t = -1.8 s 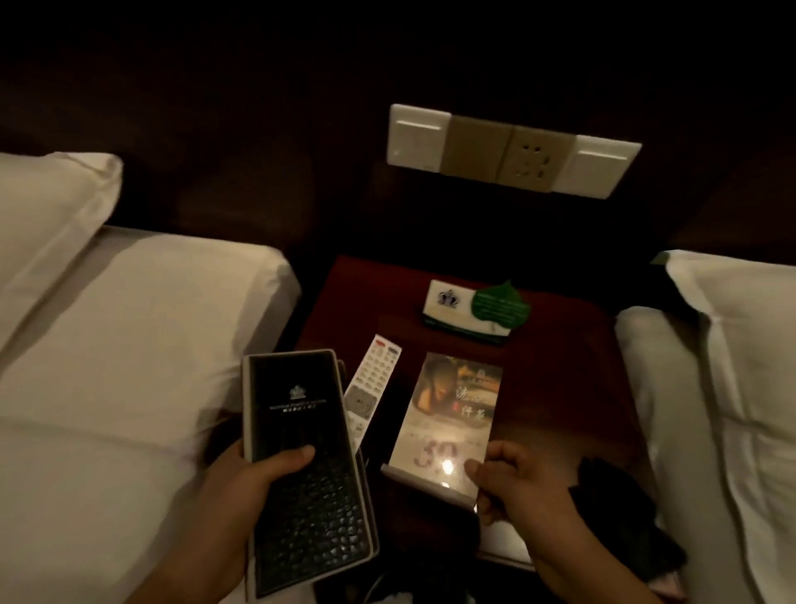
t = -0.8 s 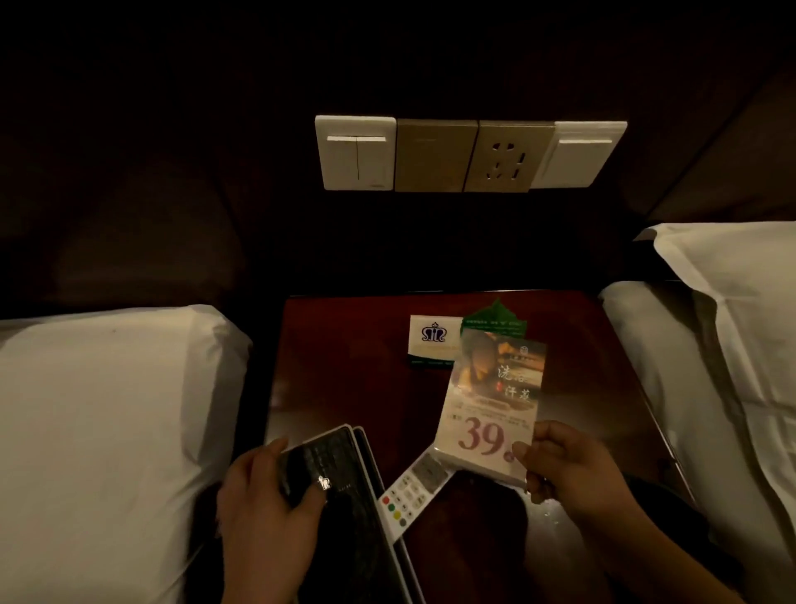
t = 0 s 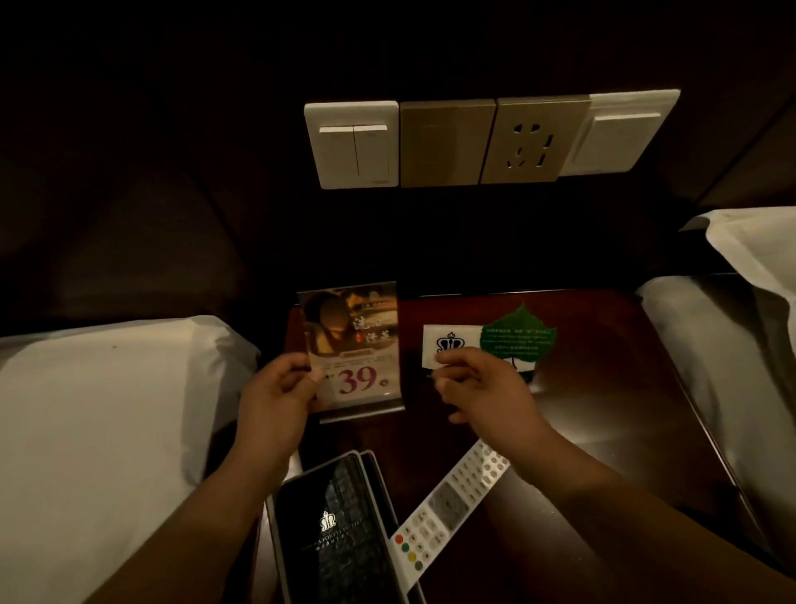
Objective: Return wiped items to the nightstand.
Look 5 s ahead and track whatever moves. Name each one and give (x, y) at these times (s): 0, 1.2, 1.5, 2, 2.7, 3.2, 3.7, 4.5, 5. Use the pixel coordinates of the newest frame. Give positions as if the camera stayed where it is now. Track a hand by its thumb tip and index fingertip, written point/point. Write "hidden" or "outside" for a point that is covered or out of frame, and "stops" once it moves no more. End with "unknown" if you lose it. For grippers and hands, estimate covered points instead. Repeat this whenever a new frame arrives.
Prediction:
acrylic sign with 39 advert: (353, 350) (340, 323) (341, 324) (335, 323) stops
white card with green leaf: (488, 345) (488, 345) (488, 345) (486, 348) (466, 324) (456, 317) stops
left hand: (315, 374)/(322, 364) (308, 345)/(307, 327) (300, 342)/(305, 334) (398, 393)/(390, 345) (434, 386)/(411, 347) (315, 361)/(315, 320) (308, 340)/(314, 335) (305, 340)/(302, 328) (389, 499)/(336, 431)
right hand: (441, 378)/(434, 358) (383, 376)/(391, 333) (509, 384)/(502, 364) (535, 368)/(546, 333) (499, 335)/(507, 320) (494, 332)/(498, 327) (499, 331)/(500, 328) (497, 332)/(501, 318) (521, 431)/(516, 418)

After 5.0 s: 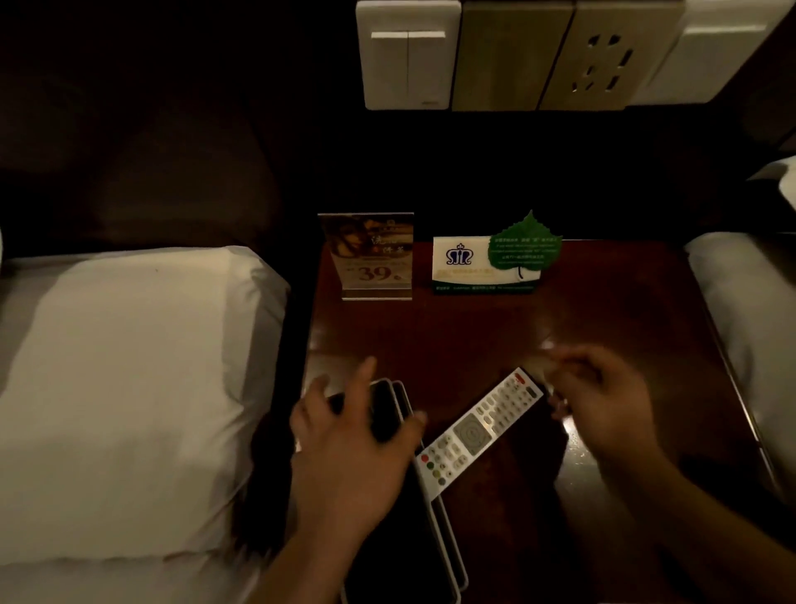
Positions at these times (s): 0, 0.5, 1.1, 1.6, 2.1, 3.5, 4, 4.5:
black leather hotel case: (392, 504) (388, 512) (383, 521) (379, 529) (371, 530) (390, 522) (398, 517) (394, 515)
white remote control: (476, 431) (476, 431) (456, 449) (428, 453) (390, 467) (395, 393) stops
left hand: (422, 418)/(372, 356) (412, 430)/(378, 368) (355, 452)/(343, 372) (362, 453)/(344, 371) (381, 455)/(351, 375) (405, 439)/(369, 386) (399, 488)/(352, 406) (467, 519)/(356, 425)
right hand: (550, 371)/(547, 358) (531, 418)/(550, 389) (501, 390)/(507, 393) (440, 366)/(449, 374) (379, 380)/(377, 379) (459, 416)/(448, 404) (432, 469)/(443, 427) (420, 373)/(414, 394)

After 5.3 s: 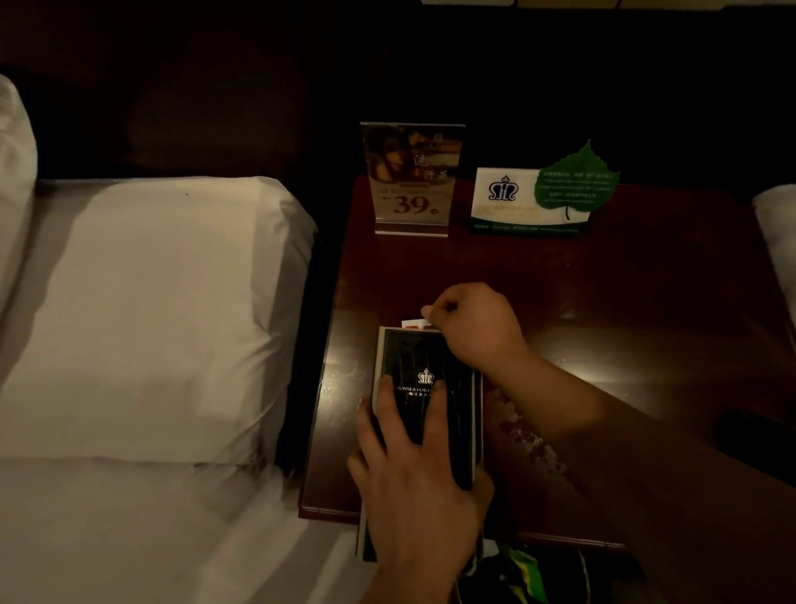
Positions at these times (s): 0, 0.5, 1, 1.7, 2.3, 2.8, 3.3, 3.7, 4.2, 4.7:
black leather hotel case: (423, 442) (429, 445) (430, 436) (426, 430) (424, 430) (420, 429) (409, 388) (409, 389) (408, 387) (407, 395)
white remote control: (417, 325) (418, 317) (418, 317) (408, 310) (410, 312) (404, 309) (399, 279) (395, 281) stops
left hand: (488, 491)/(443, 396) (434, 456)/(379, 372) (431, 464)/(391, 385) (381, 300)/(396, 298) (394, 305)/(396, 301) (395, 422)/(382, 377) (382, 368)/(391, 347) (379, 388)/(384, 345) (372, 390)/(375, 343) (369, 415)/(362, 364)
right hand: (425, 304)/(429, 317) (488, 414)/(469, 407) (456, 437)/(458, 409) (459, 417)/(452, 382) (458, 418)/(450, 384) (462, 419)/(455, 381) (447, 378)/(447, 346) (450, 379)/(449, 345) (449, 378)/(448, 347) (477, 424)/(485, 382)

